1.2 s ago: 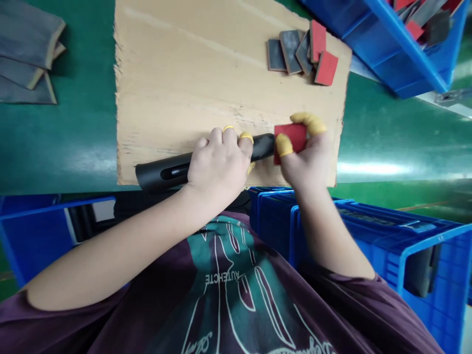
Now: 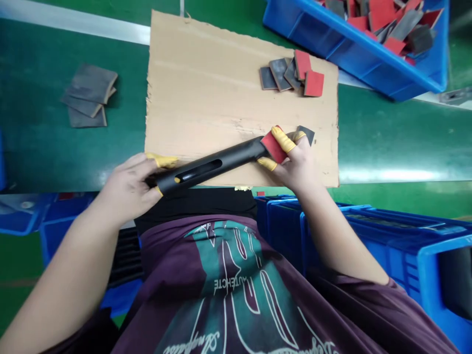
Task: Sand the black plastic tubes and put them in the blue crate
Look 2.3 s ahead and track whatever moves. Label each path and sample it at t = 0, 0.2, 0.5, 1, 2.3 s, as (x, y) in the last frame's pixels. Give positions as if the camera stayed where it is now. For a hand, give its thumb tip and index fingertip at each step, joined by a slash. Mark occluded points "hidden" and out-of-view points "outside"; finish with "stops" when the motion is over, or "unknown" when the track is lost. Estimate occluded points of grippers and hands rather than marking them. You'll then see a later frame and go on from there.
black plastic tube with slot: (232, 157) (235, 156) (247, 148) (253, 145) (251, 145)
red and grey sanding pad: (274, 147) (270, 147) (281, 136) (283, 122) hidden
left hand: (161, 180)/(176, 165) (177, 175)/(184, 163) (202, 174)/(209, 163) (210, 168)/(209, 170) (213, 174)/(205, 185)
right hand: (257, 160)/(267, 131) (257, 160)/(266, 131) (271, 145)/(278, 117) (270, 139)/(265, 130) (259, 141)/(255, 127)

